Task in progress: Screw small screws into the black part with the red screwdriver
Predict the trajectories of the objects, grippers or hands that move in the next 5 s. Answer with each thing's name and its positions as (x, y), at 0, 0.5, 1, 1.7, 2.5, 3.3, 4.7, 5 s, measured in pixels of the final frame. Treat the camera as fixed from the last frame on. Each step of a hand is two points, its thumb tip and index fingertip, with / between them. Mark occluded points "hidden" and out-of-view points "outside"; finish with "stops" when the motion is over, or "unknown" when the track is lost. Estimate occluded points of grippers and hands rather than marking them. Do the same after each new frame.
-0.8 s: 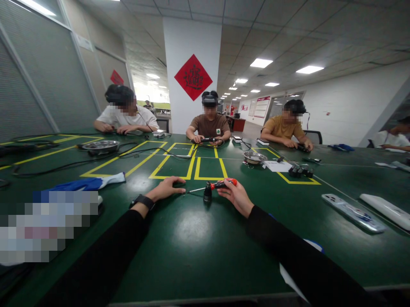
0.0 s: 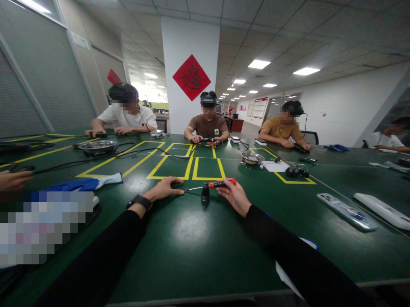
red and black screwdriver: (217, 184) (218, 183) (214, 191) (216, 190) (215, 201) (215, 201) (241, 176) (234, 180)
left hand: (183, 192)/(183, 183) (187, 183)/(186, 188) (194, 177)/(197, 185) (209, 190)/(208, 199) (209, 198)/(207, 192) (212, 199)/(208, 195) (210, 199)/(211, 189) (211, 199)/(212, 190)
right hand: (226, 180)/(225, 180) (229, 179)/(228, 180) (219, 200)/(219, 195) (213, 193)/(212, 193) (220, 189)/(220, 190) (211, 198)/(213, 198) (230, 181)/(227, 180) (223, 185)/(220, 184)

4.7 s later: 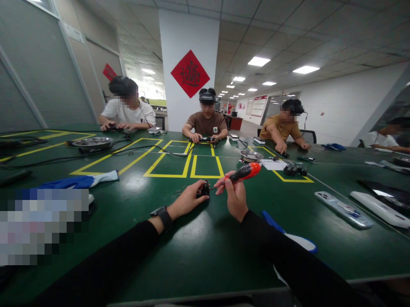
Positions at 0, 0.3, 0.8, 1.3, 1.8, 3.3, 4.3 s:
red and black screwdriver: (240, 174) (233, 178) (234, 175) (236, 171) (236, 172) (234, 166) (227, 172)
right hand: (228, 179)/(226, 178) (221, 183)/(218, 182) (221, 182)/(221, 178) (222, 178)/(229, 174) (222, 178)/(228, 174) (227, 176)/(226, 169) (218, 184)/(219, 173)

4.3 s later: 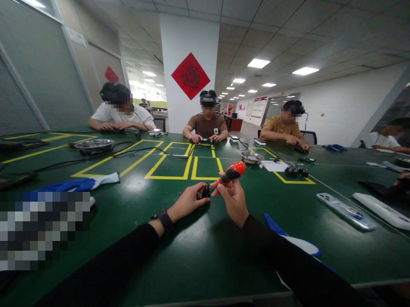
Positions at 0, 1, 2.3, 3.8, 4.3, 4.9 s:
red and black screwdriver: (229, 175) (234, 173) (238, 176) (236, 174) stops

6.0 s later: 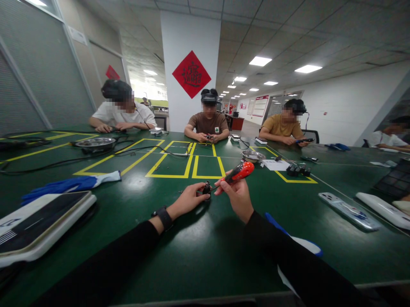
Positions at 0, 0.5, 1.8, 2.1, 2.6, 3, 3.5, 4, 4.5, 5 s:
red and black screwdriver: (236, 174) (235, 172) (234, 170) (239, 173) (235, 179) (239, 176) (261, 186) (257, 190) (251, 190) (245, 196)
small black plastic part: (206, 189) (206, 190) (206, 190) (205, 190) (205, 190) (205, 189) (205, 193) (207, 191) (155, 171) (150, 169)
left hand: (211, 196)/(212, 189) (211, 198)/(212, 190) (211, 196)/(212, 190) (211, 196)/(212, 189) (211, 196)/(212, 191) (210, 196)/(212, 190) (211, 203)/(208, 179) (211, 198)/(208, 196) (158, 175)/(153, 174) (148, 169)/(151, 167)
right hand: (222, 182)/(225, 176) (224, 181)/(226, 175) (225, 181)/(225, 175) (228, 179)/(229, 172) (222, 184)/(225, 172) (221, 183)/(225, 179) (246, 176)/(239, 183) (241, 177)/(237, 184) (233, 179)/(231, 184) (226, 183)/(225, 185)

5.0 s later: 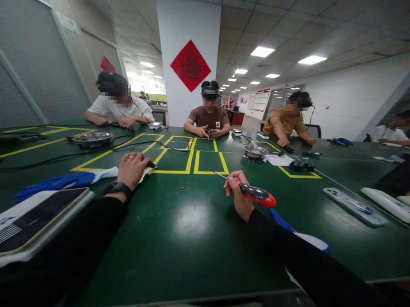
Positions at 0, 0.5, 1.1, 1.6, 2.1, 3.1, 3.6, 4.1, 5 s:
red and black screwdriver: (251, 193) (246, 191) (244, 189) (248, 187) (259, 182) (245, 178) (238, 179) (227, 183) (228, 181)
small black plastic part: (150, 165) (153, 163) (154, 162) (165, 160) (211, 184) (211, 193) stops
left hand: (148, 164)/(151, 162) (150, 163)/(157, 159) (149, 161)/(157, 158) (164, 164)/(168, 157) (214, 191)/(213, 185) (187, 179)/(186, 172) (188, 182)/(187, 175) (191, 184)/(189, 177) (185, 176)/(185, 182)
right hand: (231, 178)/(230, 181) (226, 181)/(226, 186) (225, 180)/(224, 185) (228, 177)/(226, 182) (240, 173)/(235, 180) (230, 177)/(233, 178) stops

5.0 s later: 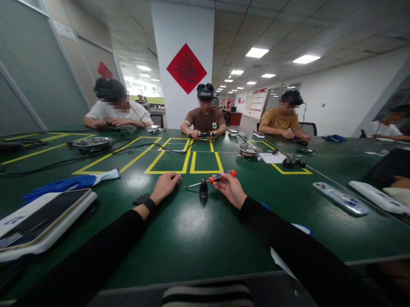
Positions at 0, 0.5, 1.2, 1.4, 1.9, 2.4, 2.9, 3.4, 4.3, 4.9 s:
red and black screwdriver: (217, 177) (225, 176) (219, 179) (213, 186) (211, 189) stops
left hand: (180, 175)/(182, 181) (190, 184)/(193, 178) (189, 177)/(190, 180) (193, 178)/(194, 183) (194, 180)/(194, 186) (189, 175)/(188, 182) (187, 174)/(186, 182) (188, 175)/(192, 182) (203, 189)/(205, 194) (199, 181)/(197, 186)
right hand: (222, 174)/(220, 175) (230, 171)/(229, 174) (219, 188)/(215, 181) (215, 195)/(212, 192) (221, 179)/(224, 185) (223, 172)/(226, 181) (252, 175)/(252, 178) (232, 171)/(231, 179) (208, 188)/(206, 186) (211, 185)/(211, 185)

